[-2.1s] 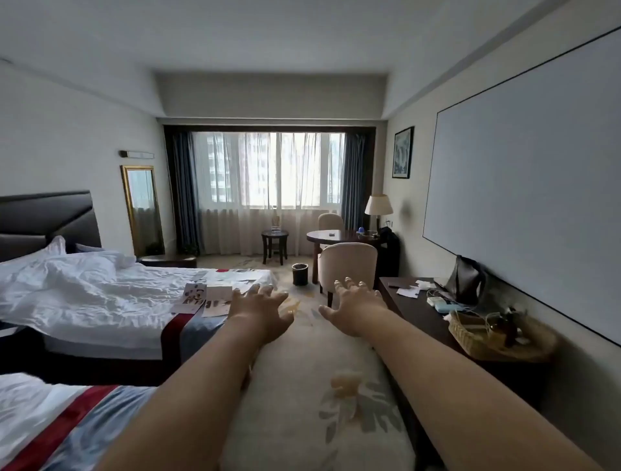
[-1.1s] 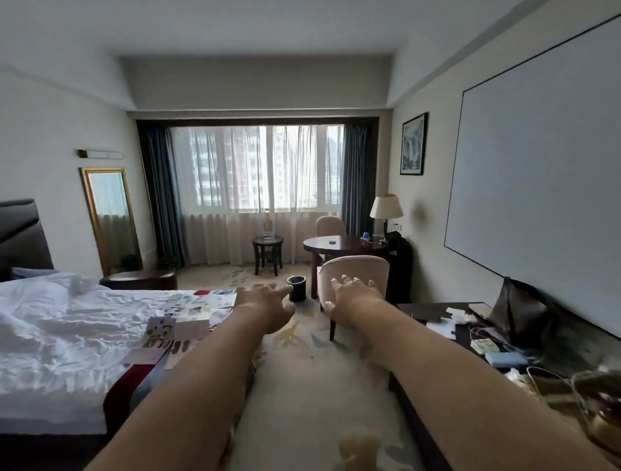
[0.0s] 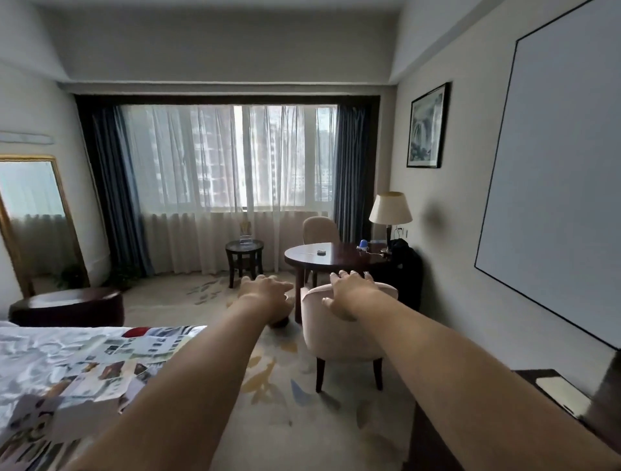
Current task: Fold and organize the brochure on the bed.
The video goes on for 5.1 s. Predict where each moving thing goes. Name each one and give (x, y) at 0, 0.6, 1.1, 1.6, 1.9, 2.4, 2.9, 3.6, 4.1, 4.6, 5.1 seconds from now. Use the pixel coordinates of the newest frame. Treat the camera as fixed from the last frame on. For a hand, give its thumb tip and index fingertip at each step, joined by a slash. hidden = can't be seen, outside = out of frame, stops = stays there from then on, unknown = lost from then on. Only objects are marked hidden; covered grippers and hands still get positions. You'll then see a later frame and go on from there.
peach brochure with red gate cover: (60, 427) (60, 427) (60, 427) (60, 427) (60, 427) (60, 427) (60, 427) (98, 412) (95, 414) (98, 406) (110, 390)
left hand: (295, 296)/(293, 286) (265, 247)/(260, 238) (165, 265)/(154, 261) (82, 297)/(66, 297) (64, 320)/(44, 322) (77, 364)/(60, 370) (94, 416)/(81, 423) (84, 450)/outside (74, 450)/outside (74, 456)/(46, 468) (95, 414)/(74, 411)
right hand: (325, 293)/(334, 270) (279, 244)/(285, 234) (174, 256)/(175, 251) (98, 294)/(93, 291) (82, 314)/(71, 315) (91, 358)/(76, 362) (103, 405)/(81, 411) (104, 436)/(86, 438) (100, 442)/(83, 439) (101, 440)/(83, 437) (120, 417)/(101, 420)

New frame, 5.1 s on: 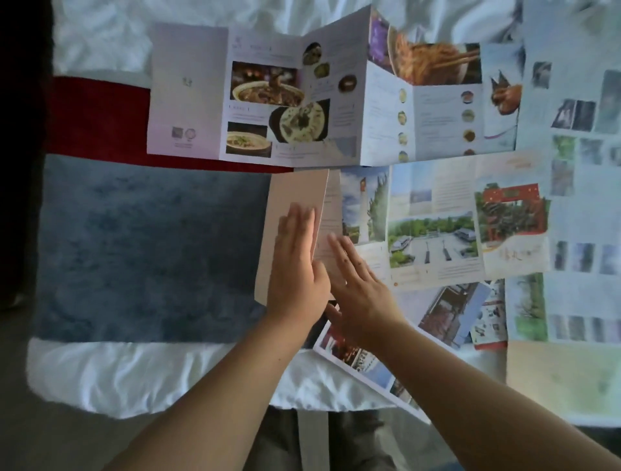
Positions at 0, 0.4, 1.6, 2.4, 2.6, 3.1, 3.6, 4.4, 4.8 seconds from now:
peach brochure with red gate cover: (403, 228) (440, 238) (300, 270) (347, 275) (367, 282) (399, 289) (441, 289) (439, 282) (425, 286)
left hand: (311, 254)/(308, 203) (363, 243)/(333, 207) (262, 283)/(202, 248) (307, 279)/(271, 233) (321, 283)/(295, 235) (345, 288)/(335, 241) (396, 279)/(381, 238) (411, 284)/(396, 239) (408, 285)/(385, 237)
right hand: (321, 300)/(318, 254) (386, 283)/(398, 241) (292, 307)/(292, 272) (330, 303)/(335, 262) (345, 309)/(350, 267) (383, 313)/(404, 270) (408, 317)/(422, 276) (422, 304)/(445, 266) (410, 299)/(434, 263)

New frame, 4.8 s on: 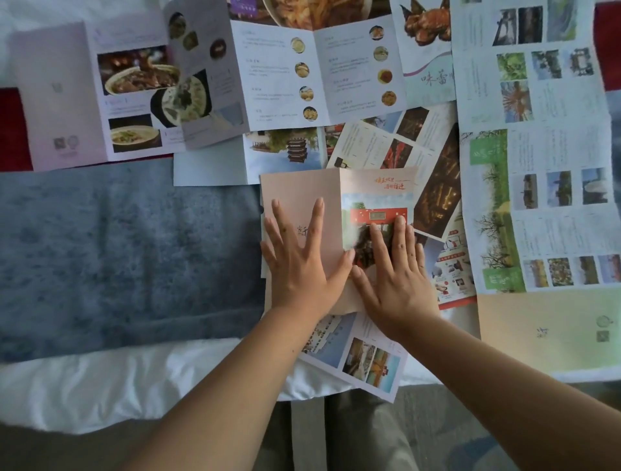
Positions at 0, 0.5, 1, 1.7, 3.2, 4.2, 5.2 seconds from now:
peach brochure with red gate cover: (340, 241) (291, 237) (218, 242) (218, 241) (82, 282) (72, 292) (66, 292)
left hand: (352, 249)/(315, 200) (300, 237)/(288, 192) (189, 249)/(176, 205) (214, 260)/(214, 229) (83, 300)/(54, 276) (93, 275)/(77, 241) (261, 97)/(246, 52)
right hand: (355, 264)/(380, 221) (293, 273)/(295, 227) (225, 275)/(232, 234) (213, 293)/(222, 243) (74, 311)/(73, 271) (142, 273)/(134, 231) (288, 180)/(275, 154)

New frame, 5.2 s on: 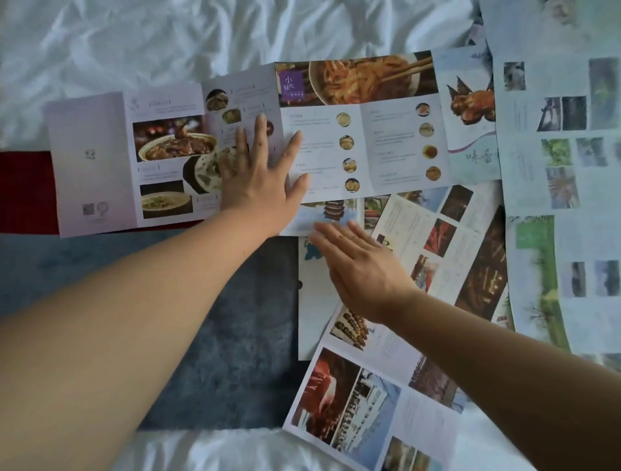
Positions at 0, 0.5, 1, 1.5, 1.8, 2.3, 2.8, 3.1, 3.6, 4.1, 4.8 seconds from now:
purple food brochure with crab cover: (281, 144) (283, 150) (284, 201) (302, 251) (323, 286) (321, 287) (319, 287) (318, 290) (320, 289) (321, 293) (380, 291)
left hand: (305, 173)/(293, 129) (304, 184)/(293, 147) (314, 244)/(294, 201) (332, 304)/(311, 255) (363, 358)/(331, 291) (270, 325)/(246, 281) (175, 307)/(144, 269) (183, 307)/(152, 269) (158, 291)/(113, 261) (190, 299)/(156, 255) (310, 304)/(275, 246)
right hand: (331, 260)/(316, 230) (350, 211)/(362, 174) (353, 273)/(365, 233) (361, 326)/(373, 288) (344, 306)/(347, 267) (300, 304)/(301, 264) (274, 309)/(276, 269) (272, 308)/(275, 268) (273, 309)/(276, 269) (281, 308)/(274, 270) (343, 324)/(354, 272)

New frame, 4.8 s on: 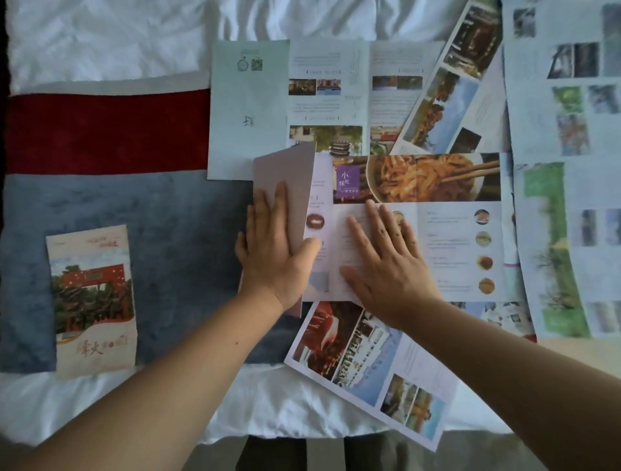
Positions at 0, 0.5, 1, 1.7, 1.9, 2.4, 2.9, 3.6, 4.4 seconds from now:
purple food brochure with crab cover: (383, 228) (396, 235) (363, 236) (268, 249) (268, 251) (301, 245) (373, 244) (423, 251) (395, 247)
left hand: (313, 236)/(279, 182) (347, 235)/(305, 192) (293, 242)/(254, 200) (187, 263)/(147, 228) (197, 263)/(150, 227) (244, 262)/(205, 211) (327, 252)/(294, 199) (423, 257)/(396, 199) (421, 248)/(386, 190)
right hand: (346, 265)/(358, 215) (384, 267)/(409, 216) (327, 273)/(347, 222) (277, 280)/(287, 230) (281, 279)/(298, 226) (299, 275)/(305, 229) (380, 274)/(398, 227) (451, 269)/(469, 229) (420, 265)/(427, 224)

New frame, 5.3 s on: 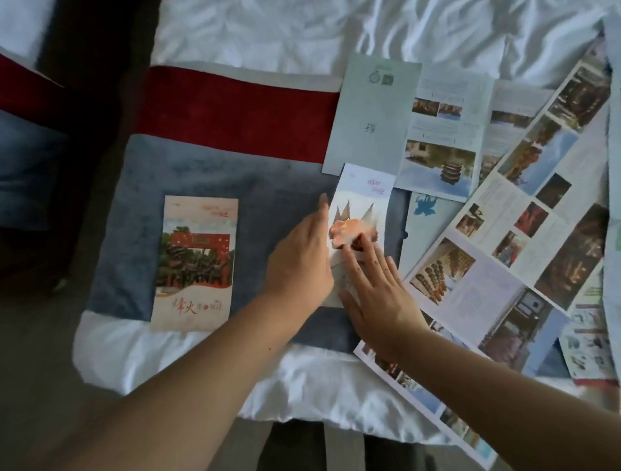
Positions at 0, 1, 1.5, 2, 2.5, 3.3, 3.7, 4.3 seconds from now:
purple food brochure with crab cover: (355, 236) (220, 237) (199, 256) (205, 254) (210, 251) (194, 260) stops
left hand: (330, 251)/(321, 190) (214, 262)/(195, 221) (180, 275)/(163, 250) (183, 273)/(178, 237) (198, 272)/(182, 239) (369, 226)/(377, 196) (502, 253)/(503, 215) (549, 266)/(556, 228)
right hand: (342, 286)/(348, 241) (211, 310)/(204, 271) (194, 325)/(178, 287) (212, 283)/(212, 244) (217, 281)/(215, 243) (420, 239)/(433, 199) (534, 276)/(552, 242) (590, 296)/(614, 261)

